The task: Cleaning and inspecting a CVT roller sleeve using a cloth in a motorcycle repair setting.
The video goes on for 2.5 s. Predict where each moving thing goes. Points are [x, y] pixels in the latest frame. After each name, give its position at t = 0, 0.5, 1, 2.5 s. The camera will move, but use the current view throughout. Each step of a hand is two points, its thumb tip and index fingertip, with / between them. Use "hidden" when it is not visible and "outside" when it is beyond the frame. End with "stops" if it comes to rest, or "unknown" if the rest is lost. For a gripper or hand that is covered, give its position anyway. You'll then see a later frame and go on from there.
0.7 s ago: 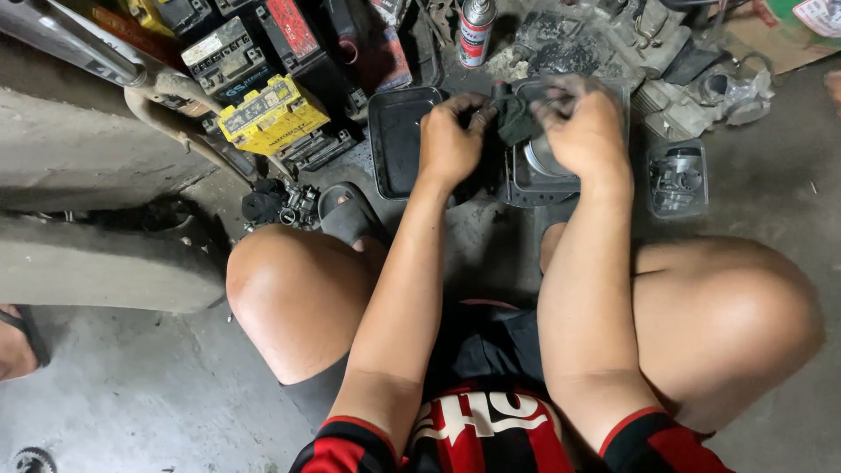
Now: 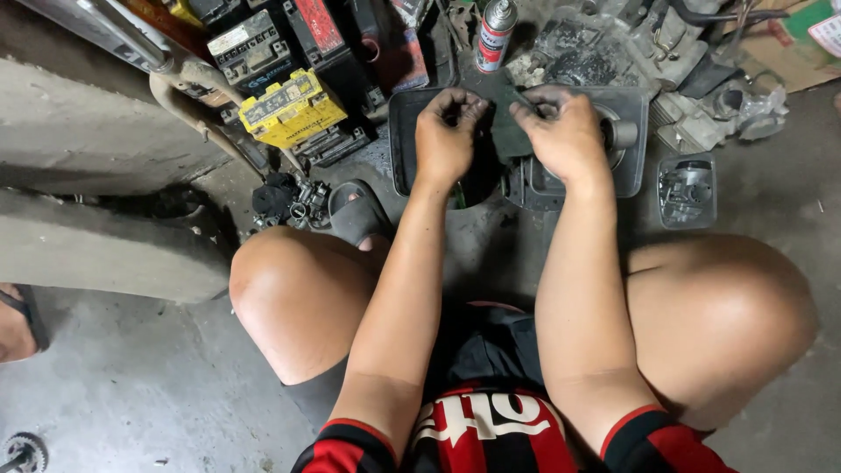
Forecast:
dark green cloth: [505, 113] [501, 101] [502, 93] [498, 133]
left hand: [479, 108]/[477, 109] [486, 105]/[488, 99] [491, 106]/[486, 96] [426, 165]/[425, 166]
right hand: [518, 111]/[527, 102] [519, 103]/[519, 95] [508, 124]/[520, 95] [515, 104]/[526, 108]

